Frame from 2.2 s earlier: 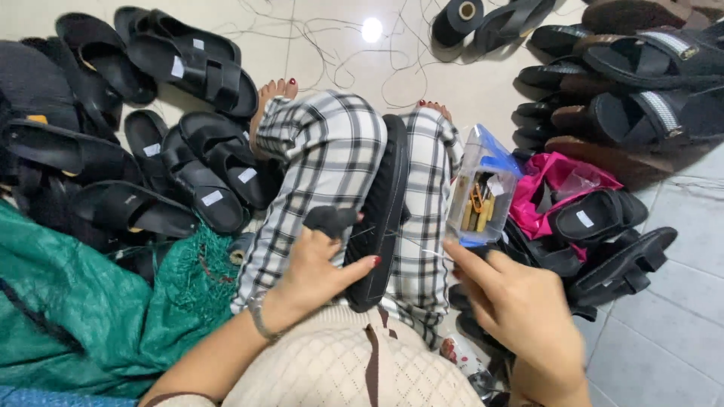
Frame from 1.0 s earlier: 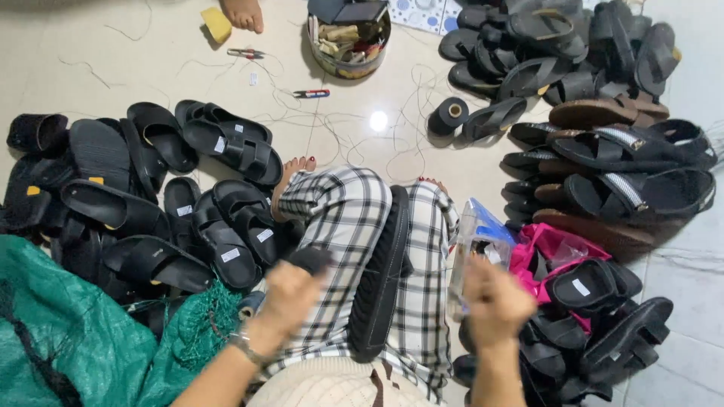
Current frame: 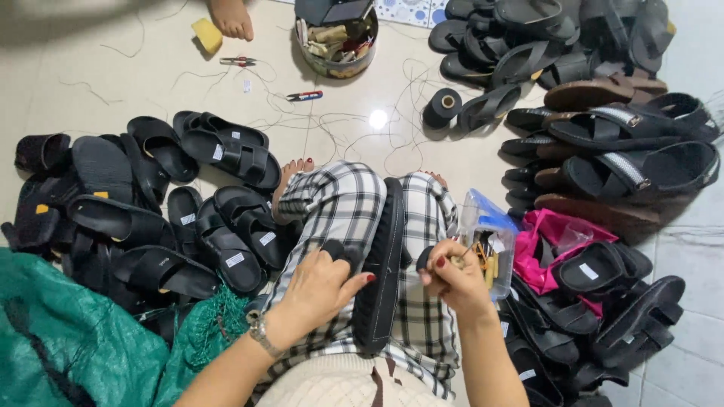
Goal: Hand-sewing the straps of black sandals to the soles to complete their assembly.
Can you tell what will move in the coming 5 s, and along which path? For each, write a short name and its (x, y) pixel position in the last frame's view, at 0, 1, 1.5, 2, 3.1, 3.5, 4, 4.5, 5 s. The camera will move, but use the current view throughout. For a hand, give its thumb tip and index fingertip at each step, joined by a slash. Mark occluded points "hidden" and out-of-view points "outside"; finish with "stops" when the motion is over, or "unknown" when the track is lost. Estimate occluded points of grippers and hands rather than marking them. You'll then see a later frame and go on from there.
black sandal with ridged sole: (379, 266) (376, 285) (372, 290) (376, 277) (378, 276) (376, 282) (376, 283) (379, 277) (375, 284)
wooden-handled sewing awl: (456, 261) (383, 292) (464, 303) (402, 289) (396, 279) (399, 284) (399, 286) (403, 293) (443, 286)
stitching thread: (394, 265) (369, 281) (366, 282) (363, 284) (364, 281) (358, 290) (372, 289) (375, 293) (388, 288)
left hand: (367, 278)/(335, 285) (383, 372)/(355, 342) (262, 264)/(265, 263) (364, 329)/(374, 240) (376, 322)/(379, 238) (346, 306)/(350, 305) (369, 304)/(367, 292) (382, 323)/(365, 309) (381, 322)/(367, 270)
right hand: (437, 257)/(432, 263) (367, 289)/(391, 235) (452, 309)/(448, 306) (418, 303)/(395, 278) (402, 288)/(392, 271) (401, 291)/(404, 290) (403, 291)/(396, 283) (439, 313)/(395, 283) (416, 297)/(423, 297)

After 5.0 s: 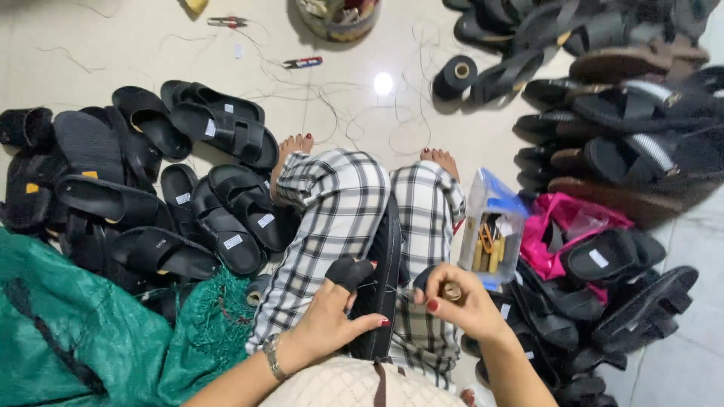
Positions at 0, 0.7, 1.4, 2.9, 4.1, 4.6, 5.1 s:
wooden-handled sewing awl: (450, 291) (471, 288) (446, 291) (411, 283) (405, 288) (444, 295) (418, 297)
stitching thread: (391, 287) (385, 281) (390, 291) (370, 280) (377, 285) (395, 284) (390, 277)
left hand: (383, 320)/(369, 265) (311, 272)/(302, 270) (366, 324)/(368, 338) (379, 321)/(386, 236) (382, 317)/(359, 296) (389, 318)/(354, 298) (353, 291)/(344, 286)
right hand: (421, 302)/(428, 300) (459, 286)/(459, 293) (420, 296)/(417, 307) (434, 302)/(402, 273) (413, 296)/(397, 283) (411, 304)/(412, 301) (429, 283)/(413, 268)

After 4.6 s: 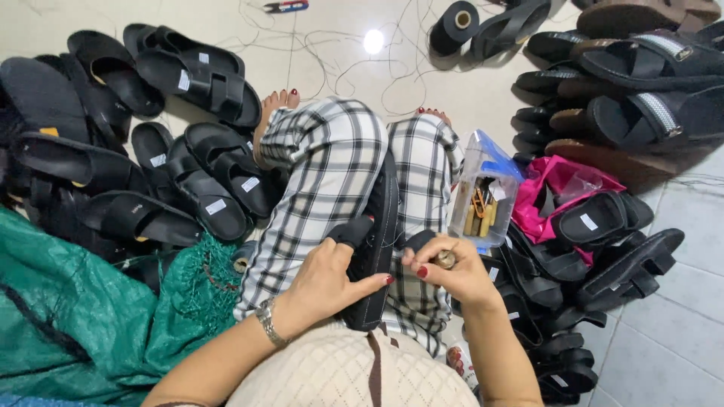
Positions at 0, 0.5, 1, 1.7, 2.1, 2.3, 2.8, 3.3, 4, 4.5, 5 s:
wooden-handled sewing awl: (443, 258) (416, 261) (477, 241) (450, 216) (413, 242) (409, 241) (408, 241) (401, 238) (399, 241) (441, 258) (468, 243)
stitching thread: (391, 248) (385, 240) (388, 241) (378, 245) (365, 241) (368, 239) (366, 240) (363, 240) (370, 246) (391, 240) (389, 241)
left hand: (384, 282)/(347, 262) (346, 256)/(336, 250) (315, 232)/(299, 199) (349, 302)/(313, 318) (266, 217)/(237, 195) (362, 272)/(365, 187) (372, 278)/(387, 193) (370, 276)/(381, 194) (385, 280)/(370, 254) (375, 270)/(325, 258) (362, 270)/(355, 226)
right hand: (409, 267)/(410, 264) (427, 245)/(411, 230) (478, 242)/(465, 216) (421, 210)/(425, 222) (425, 255)/(403, 233) (425, 254)/(398, 233) (429, 256)/(396, 235) (404, 244)/(388, 234) (407, 252)/(398, 240) (416, 260)/(414, 251) (462, 244)/(452, 234)

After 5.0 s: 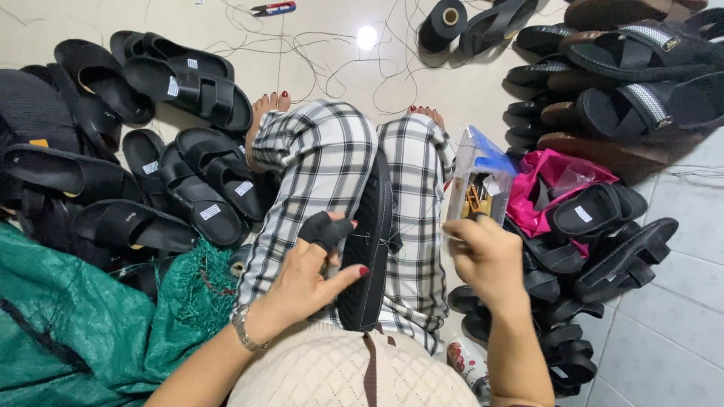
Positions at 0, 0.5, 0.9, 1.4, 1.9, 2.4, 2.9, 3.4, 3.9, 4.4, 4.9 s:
wooden-handled sewing awl: (462, 240) (407, 254) (495, 233) (457, 216) (437, 244) (408, 236) (400, 233) (403, 236) (402, 238) (441, 247) (433, 229)
stitching thread: (384, 241) (382, 238) (383, 238) (384, 237) (378, 239) (364, 238) (359, 234) (362, 241) (370, 239) (389, 237) (391, 236)
left hand: (358, 270)/(349, 227) (340, 250)/(332, 245) (279, 213)/(272, 192) (362, 251)/(324, 255) (210, 205)/(194, 205) (368, 273)/(378, 184) (373, 274)/(379, 184) (353, 260)/(347, 247) (380, 265)/(358, 245) (383, 278)/(352, 227) (373, 259)/(345, 264)
right hand: (456, 241)/(446, 231) (418, 249)/(403, 228) (496, 226)/(487, 203) (436, 215)/(431, 224) (433, 251)/(416, 221) (422, 248)/(397, 226) (417, 254)/(391, 224) (408, 248)/(396, 236) (415, 249)/(395, 235) (407, 250)/(408, 250) (416, 220)/(414, 215)

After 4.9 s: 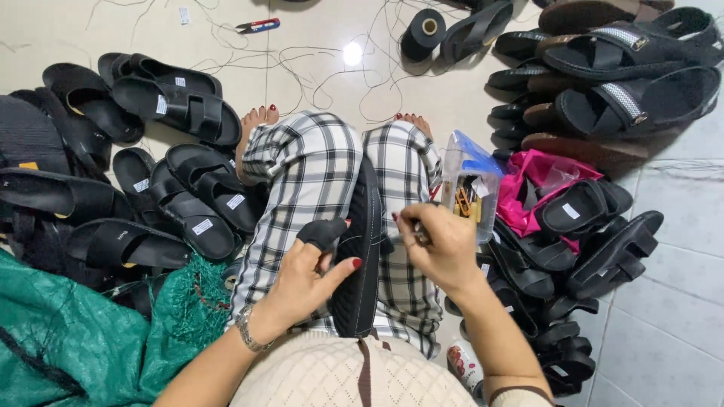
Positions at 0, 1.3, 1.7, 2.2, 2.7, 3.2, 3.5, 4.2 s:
black sandal with ridged sole: (359, 248) (360, 246) (357, 248) (361, 266) (357, 242) (359, 237) (358, 237) (353, 245)
wooden-handled sewing awl: (419, 230) (426, 233) (404, 197) (381, 225) (393, 241) (395, 238) (390, 238) (376, 237)
stitching thread: (377, 239) (379, 241) (357, 264) (359, 269) (352, 243) stops
left hand: (360, 263)/(332, 269) (352, 254)/(318, 264) (336, 301)/(308, 319) (348, 316)/(312, 332) (332, 263)/(297, 156) (363, 280)/(362, 187) (366, 274)/(358, 196) (343, 247)/(344, 237)
right hand: (401, 222)/(399, 217) (415, 216)/(406, 228) (382, 195)/(385, 195) (357, 219)/(361, 181) (409, 254)/(384, 230) (421, 253)/(383, 228) (413, 258)/(380, 229) (387, 244)/(387, 241)

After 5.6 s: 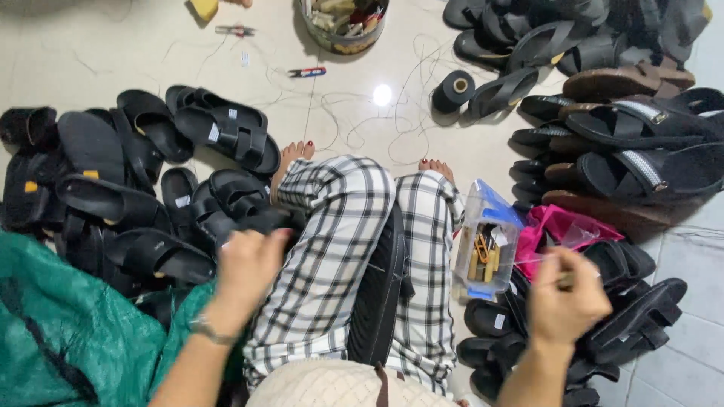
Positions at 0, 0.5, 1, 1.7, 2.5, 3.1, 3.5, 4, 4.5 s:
wooden-handled sewing awl: (565, 278) (440, 294) (450, 255) (419, 271) (409, 262) (408, 267) (463, 288) (438, 284) (553, 263)
stitching thread: (481, 266) (393, 279) (400, 280) (379, 266) (373, 263) (382, 266) (406, 271) (406, 267) (397, 265)
left hand: (285, 236)/(264, 253) (359, 326)/(319, 317) (366, 321)/(336, 333) (383, 307)/(390, 228) (387, 299)/(386, 234) (375, 280)/(376, 263) (393, 292)/(375, 248) (382, 289)/(366, 263) (278, 228)/(270, 222)
right hand: (559, 254)/(554, 251) (419, 295)/(416, 296) (429, 244)/(426, 253) (436, 286)/(410, 264) (420, 279)/(399, 256) (415, 274)/(412, 268) (480, 310)/(458, 278) (438, 297)/(428, 284) (544, 249)/(541, 227)

